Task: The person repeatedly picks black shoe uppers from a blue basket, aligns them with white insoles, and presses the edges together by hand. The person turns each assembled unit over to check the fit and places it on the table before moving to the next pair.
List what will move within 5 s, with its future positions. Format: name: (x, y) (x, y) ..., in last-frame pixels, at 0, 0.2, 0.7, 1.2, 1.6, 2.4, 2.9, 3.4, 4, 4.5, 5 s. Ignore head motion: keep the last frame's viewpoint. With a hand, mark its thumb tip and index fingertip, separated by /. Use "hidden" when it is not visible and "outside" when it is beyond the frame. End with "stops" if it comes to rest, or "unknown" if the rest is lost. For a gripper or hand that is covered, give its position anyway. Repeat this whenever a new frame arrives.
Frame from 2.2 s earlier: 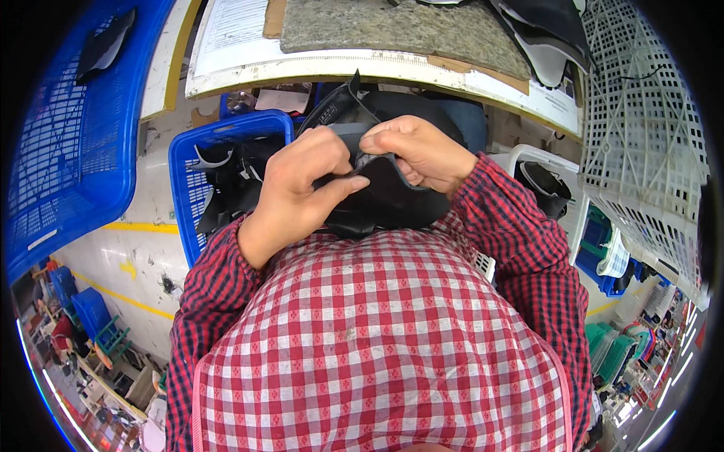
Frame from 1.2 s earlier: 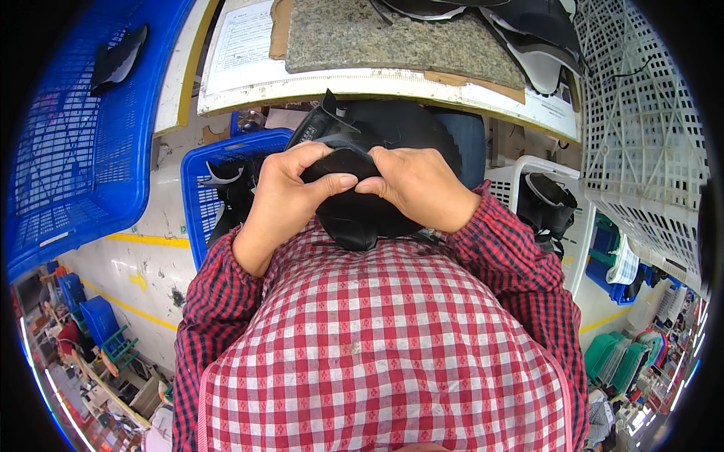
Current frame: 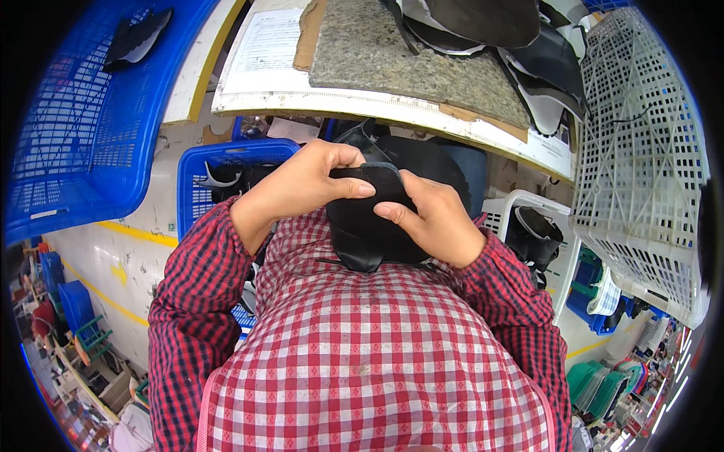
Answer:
black shoe upper with grey lining: (379, 203) (373, 204) (381, 209) (398, 211) (397, 216) (244, 146) (397, 190) (427, 187) (405, 191) (418, 189) (396, 205)
left hand: (369, 193)/(360, 188) (367, 194)/(357, 190) (384, 184)/(368, 183) (382, 185)/(376, 180) (385, 198)/(379, 188) (217, 77)/(228, 85) (311, 191)/(328, 123) (428, 242)/(431, 194) (313, 118)/(318, 147) (420, 184)/(406, 221) (278, 135)/(304, 124)
right hand: (379, 205)/(397, 192) (373, 203)/(390, 184) (378, 200)/(394, 186) (395, 219)/(403, 205) (393, 195)/(406, 200) (427, 141)/(440, 87) (457, 207)/(455, 186) (443, 217)/(446, 184) (451, 233)/(472, 211) (434, 226)/(444, 201) (460, 240)/(470, 225)

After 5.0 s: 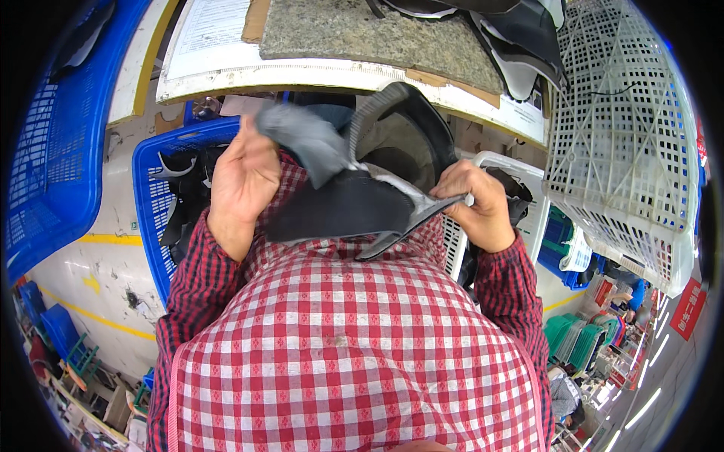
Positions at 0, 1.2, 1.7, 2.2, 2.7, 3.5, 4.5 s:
black shoe upper with grey lining: (362, 175) (362, 151) (340, 142) (361, 150) (401, 145) (390, 142) (393, 153)
left hand: (228, 110)/(257, 96) (348, 160)/(357, 137) (325, 183)/(335, 173) (341, 195)/(349, 190) (391, 181)/(395, 175) (402, 186)/(410, 176) (370, 192)/(379, 184)
right hand: (431, 206)/(442, 191) (413, 199)/(428, 167) (410, 185)/(422, 180) (415, 188)/(429, 189) (458, 190)/(467, 185) (399, 200)/(409, 226) (423, 190)/(406, 216)

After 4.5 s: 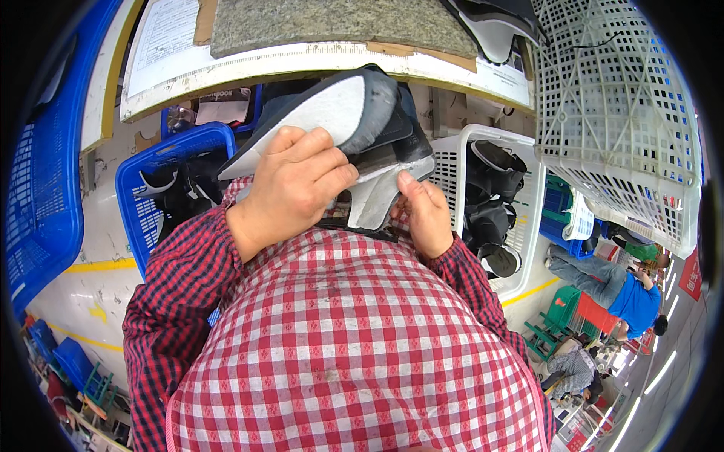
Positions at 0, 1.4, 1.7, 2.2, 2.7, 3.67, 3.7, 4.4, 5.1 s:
black shoe upper with grey lining: (360, 136) (328, 126) (344, 135) (333, 137) (328, 137) (340, 166) (340, 166) (339, 173) (346, 171)
left hand: (338, 183)/(347, 173) (325, 181)/(364, 138) (291, 147)/(302, 82) (287, 149)/(295, 127) (277, 103)/(281, 107) (323, 156)/(329, 145) (326, 155)/(332, 146) (330, 154)/(341, 147) (329, 154)/(339, 148)
right hand: (401, 172)/(387, 203) (368, 180)/(362, 167) (355, 174)/(363, 164) (302, 176)/(308, 172) (290, 168)/(294, 167) (360, 163)/(357, 149) (360, 163)/(358, 150) (362, 158)/(371, 140) (364, 157)/(371, 138)

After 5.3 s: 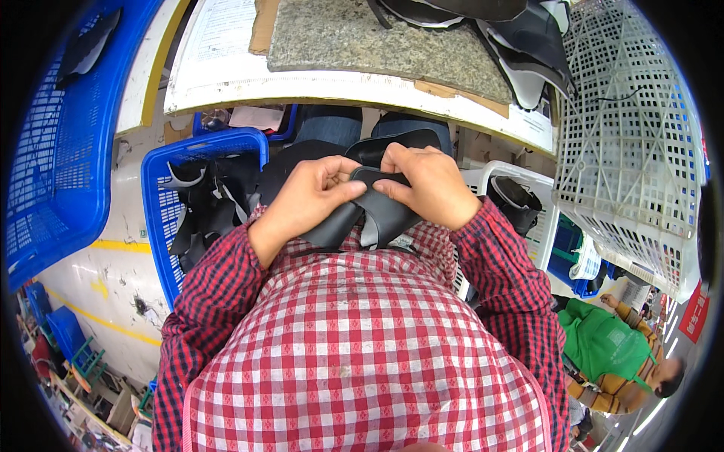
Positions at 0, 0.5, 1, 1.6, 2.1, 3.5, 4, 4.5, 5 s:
black shoe upper with grey lining: (368, 198) (375, 190) (380, 189) (380, 183) (383, 185) (360, 185) (354, 184) (369, 186) (73, 57)
black shoe upper with grey lining: (464, 9) (464, 9) (464, 9) (464, 9) (464, 9) (464, 9) (464, 9) (464, 9) outside
left hand: (359, 187)/(364, 176) (333, 198)/(331, 184) (380, 200)/(382, 190) (375, 196)/(382, 173) (374, 203)/(387, 170) (404, 156)/(397, 160) (390, 151)/(391, 164) (348, 229)/(345, 207) unknown
right hand: (380, 189)/(392, 172) (407, 192)/(422, 168) (408, 185)/(420, 162) (406, 185)/(418, 165) (411, 179)/(423, 159) (391, 188)/(412, 163) (390, 185)/(413, 156) (410, 214)/(408, 190) outside

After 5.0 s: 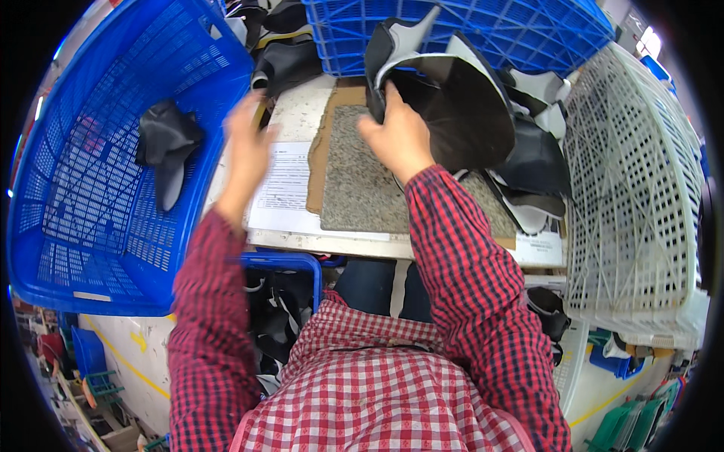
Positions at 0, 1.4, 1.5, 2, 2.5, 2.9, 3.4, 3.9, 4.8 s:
black shoe upper with grey lining: (443, 96) (440, 216) (424, 215) (439, 220) (407, 211) (403, 210) (427, 213) (425, 250) (414, 250)
left hand: (271, 127)/(259, 92) (387, 295)/(395, 287) (375, 279)/(380, 266) (384, 283)/(404, 265) (350, 288)/(383, 278) (380, 288)/(410, 279) (365, 278)/(390, 274) (369, 301)/(397, 289) (364, 295)/(379, 288)
right hand: (361, 120)/(389, 87) (543, 190)/(535, 189) (517, 213)/(505, 208) (464, 289)/(397, 307) (461, 271)/(439, 282) (447, 283)/(451, 236) (450, 255)/(444, 245) (440, 306)/(439, 298) (427, 324)/(426, 309)

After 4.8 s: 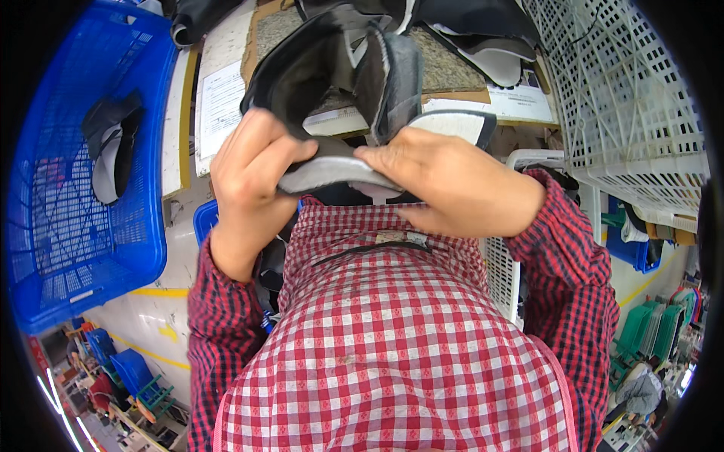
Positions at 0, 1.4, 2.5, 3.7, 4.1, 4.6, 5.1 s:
black shoe upper with grey lining: (351, 107) (332, 130) (383, 153) (375, 178) stops
left hand: (298, 165)/(303, 146) (315, 152)/(340, 143) (335, 183)/(327, 170) (367, 216)/(374, 203) (365, 217)/(373, 201) (364, 218)/(372, 203) (370, 211)/(366, 209)
right hand: (379, 180)/(371, 159) (350, 108)/(344, 103) (397, 206)/(402, 205) (394, 208)/(402, 208) (384, 206)/(397, 207) (384, 208)/(398, 209) (394, 213)/(399, 181)

